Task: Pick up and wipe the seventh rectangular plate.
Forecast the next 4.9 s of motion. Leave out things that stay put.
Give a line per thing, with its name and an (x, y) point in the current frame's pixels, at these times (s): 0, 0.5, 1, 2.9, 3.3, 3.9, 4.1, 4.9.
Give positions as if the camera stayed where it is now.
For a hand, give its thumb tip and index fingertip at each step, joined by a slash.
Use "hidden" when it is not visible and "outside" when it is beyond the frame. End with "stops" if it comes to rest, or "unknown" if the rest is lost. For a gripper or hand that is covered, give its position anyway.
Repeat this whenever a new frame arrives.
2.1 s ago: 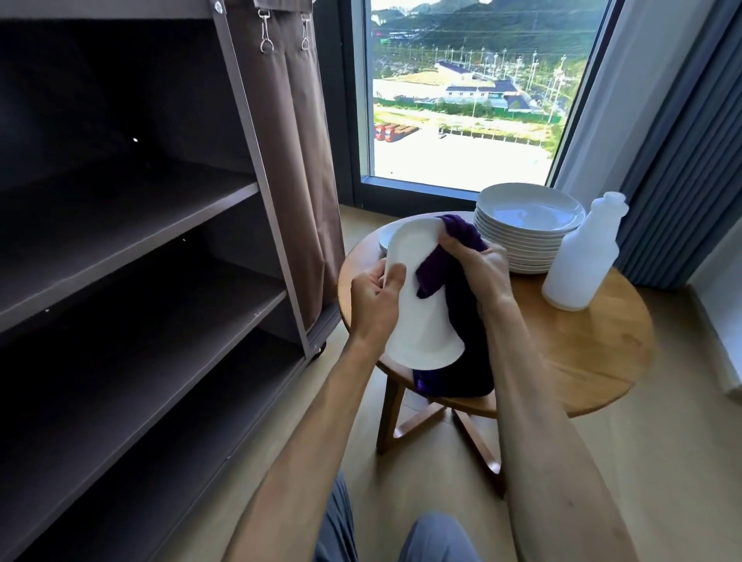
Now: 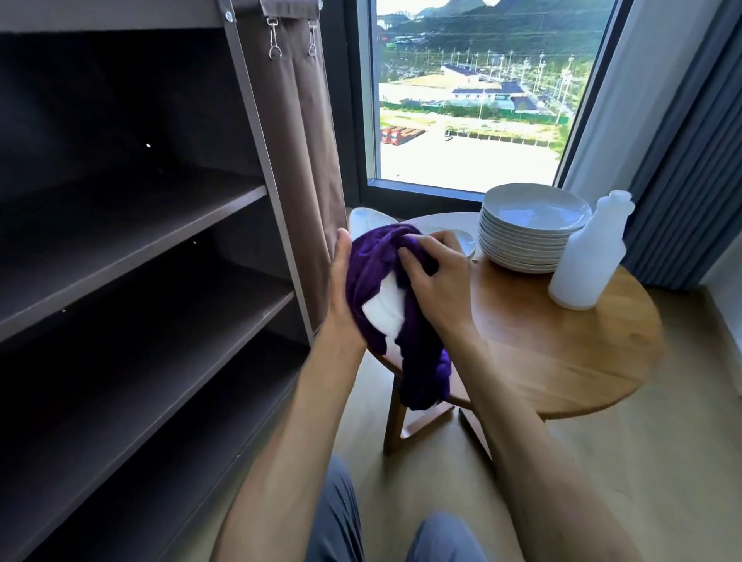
white rounded rectangular plate: (380, 282) (396, 287) (414, 294) hidden hidden (353, 260) (387, 273) (420, 280)
purple cloth: (408, 311) (394, 292) (447, 312) (393, 333) (426, 332) (417, 347) (431, 352) (431, 352)
right hand: (404, 251)/(400, 242) (368, 268)/(382, 239) (437, 218)/(437, 220) (384, 296)/(393, 294) (405, 265)/(409, 271) (410, 308)/(411, 306) (459, 261)/(475, 255) (453, 290)/(465, 271)

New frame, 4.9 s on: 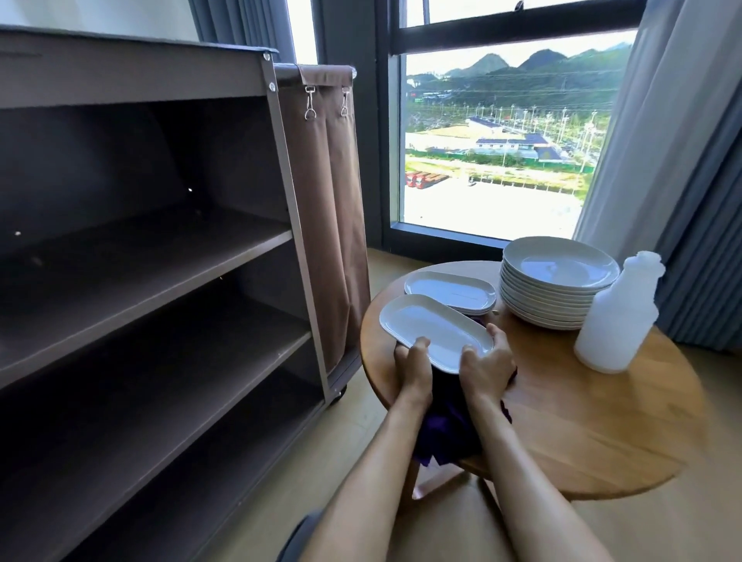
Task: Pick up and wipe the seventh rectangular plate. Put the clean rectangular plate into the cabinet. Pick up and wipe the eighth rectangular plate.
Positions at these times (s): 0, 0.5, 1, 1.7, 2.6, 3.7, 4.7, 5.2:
white rounded rectangular plate: (437, 333) (441, 335) (352, 289) outside outside hidden hidden hidden
purple cloth: (448, 419) (448, 419) (448, 419) (448, 419) (448, 419) (448, 419) (456, 384) (458, 382)
left hand: (428, 343)/(431, 341) (428, 341)/(432, 339) (340, 310)/(317, 272) outside outside (315, 289)/(328, 297) (409, 292)/(407, 288) unknown
right hand: (471, 347)/(484, 325) (474, 347)/(483, 327) (432, 282)/(435, 271) (46, 248)/(59, 240) outside (414, 318)/(419, 315) (458, 341)/(475, 333) (466, 338)/(494, 340)

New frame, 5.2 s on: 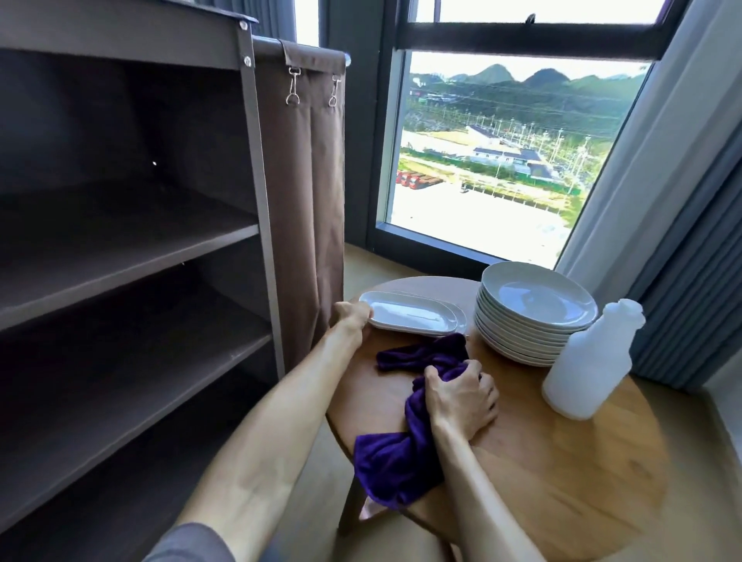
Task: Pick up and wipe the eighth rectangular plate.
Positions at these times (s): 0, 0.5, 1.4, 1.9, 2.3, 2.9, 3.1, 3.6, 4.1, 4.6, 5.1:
white rounded rectangular plate: (417, 308) (410, 309) (405, 315) (353, 359) (348, 366) (346, 356) (345, 352) (366, 361) (379, 370) (392, 377) (385, 383)
purple cloth: (415, 417) (412, 419) (412, 410) (416, 429) (411, 416) (332, 417) (336, 434) (387, 432) (353, 448) (412, 466) (397, 451)
right hand: (431, 367)/(460, 370) (434, 368)/(460, 370) (436, 365)/(462, 364) (454, 371)/(465, 375) (462, 311)/(471, 308) (310, 330)/(306, 320) (327, 375)/(323, 365) (404, 311)/(404, 305) (342, 333)/(330, 325) (420, 382)/(422, 382) (410, 329)/(415, 321)

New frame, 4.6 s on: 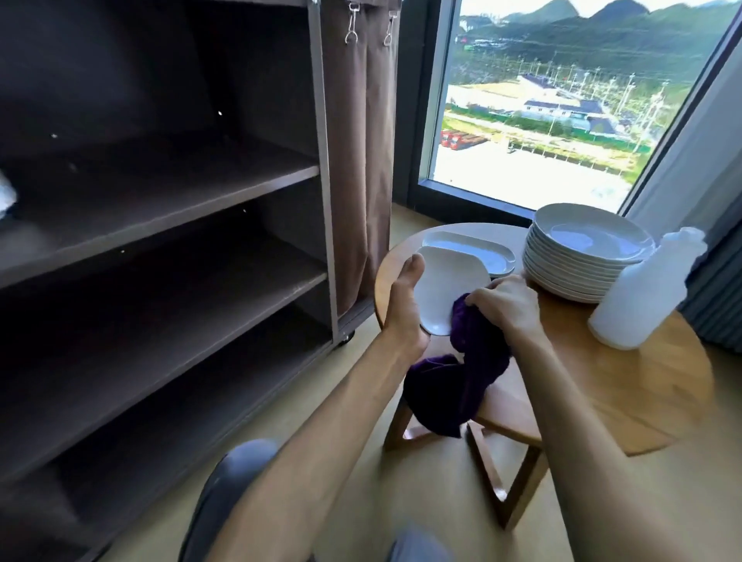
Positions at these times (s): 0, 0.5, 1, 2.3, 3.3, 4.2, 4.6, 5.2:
white rounded rectangular plate: (448, 290) (443, 293) (465, 314) (488, 285) (481, 318) (440, 278) (442, 267) (415, 259)
purple cloth: (463, 365) (458, 345) (426, 346) (451, 355) (477, 405) (455, 334) (439, 342) (449, 311)
left hand: (425, 253)/(437, 260) (425, 252)/(440, 259) (389, 276)/(434, 287) (435, 268)/(474, 290) (457, 291)/(493, 316) (418, 258)/(425, 259) (425, 243)/(441, 265) (377, 245)/(384, 241)
right hand: (471, 301)/(472, 302) (466, 249)/(470, 243) (406, 311)/(422, 283) (446, 289)/(473, 271) (466, 335)/(476, 336) (488, 255)/(488, 256) (440, 285)/(451, 291) (502, 228)/(507, 220)

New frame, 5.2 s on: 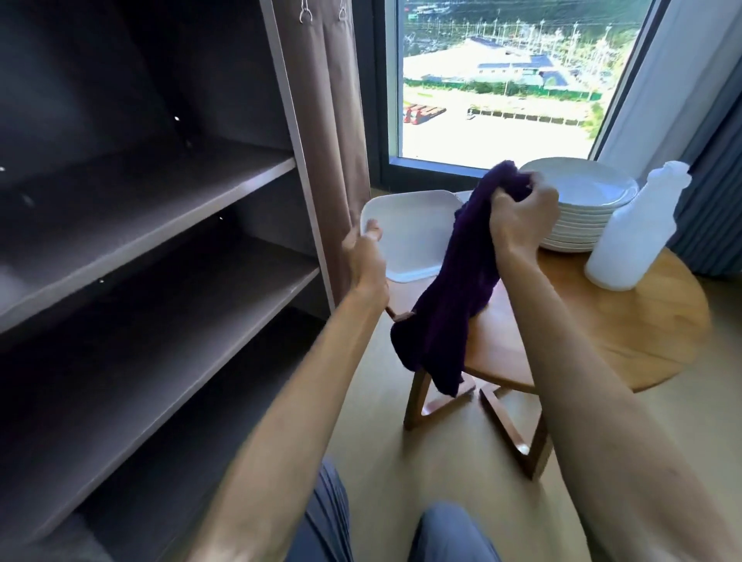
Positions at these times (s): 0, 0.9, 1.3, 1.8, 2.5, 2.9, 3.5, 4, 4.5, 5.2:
white rounded rectangular plate: (414, 235) (475, 206) (450, 203) (430, 225) (436, 251) (403, 200) (427, 254) (430, 243) (462, 239) (409, 233)
purple cloth: (457, 282) (479, 262) (470, 278) (461, 280) (479, 287) (444, 280) (477, 260) (472, 285) (442, 266) (467, 293)
left hand: (375, 227)/(379, 222) (437, 229)/(427, 204) (419, 209)/(396, 182) (404, 205)/(410, 203) (405, 235)/(423, 221) (421, 198)/(403, 191) (419, 238)/(429, 230) (390, 230)/(404, 197) (406, 198)/(411, 200) (369, 207)/(386, 188)
right hand: (498, 189)/(501, 181) (494, 202)/(508, 212) (492, 211)/(503, 213) (452, 224)/(467, 217) (476, 228)/(490, 222) (442, 218)/(452, 217) (448, 193)/(471, 181) (472, 208)/(487, 214) (408, 196)/(406, 173) (453, 227)/(461, 217)

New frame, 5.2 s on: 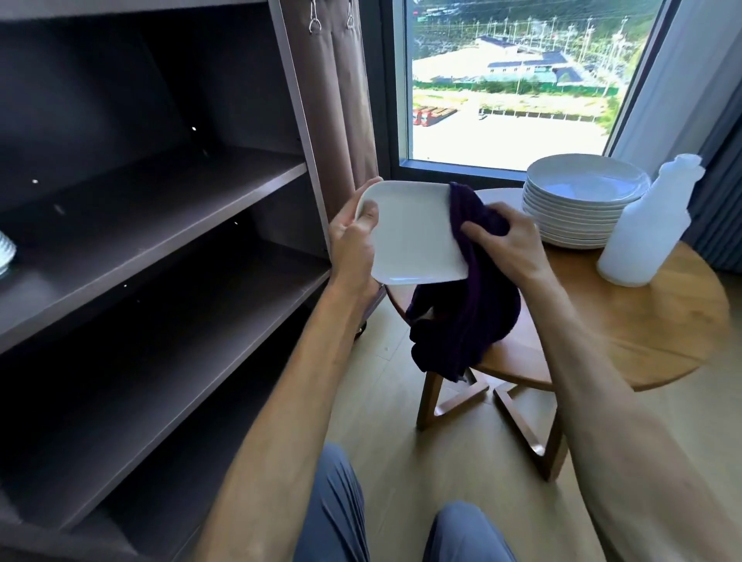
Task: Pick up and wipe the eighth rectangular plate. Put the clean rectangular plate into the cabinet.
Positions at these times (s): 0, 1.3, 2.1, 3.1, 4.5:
white rounded rectangular plate: (417, 232) (436, 237) (412, 215) outside outside
purple cloth: (475, 290) (461, 319) (471, 321) hidden hidden
left hand: (377, 208)/(393, 188) (404, 213)/(414, 195) (351, 203)/(367, 210) outside outside
right hand: (461, 225)/(469, 215) (476, 260)/(471, 262) (471, 221)/(468, 203) (33, 172)/(61, 172) outside/(11, 209)

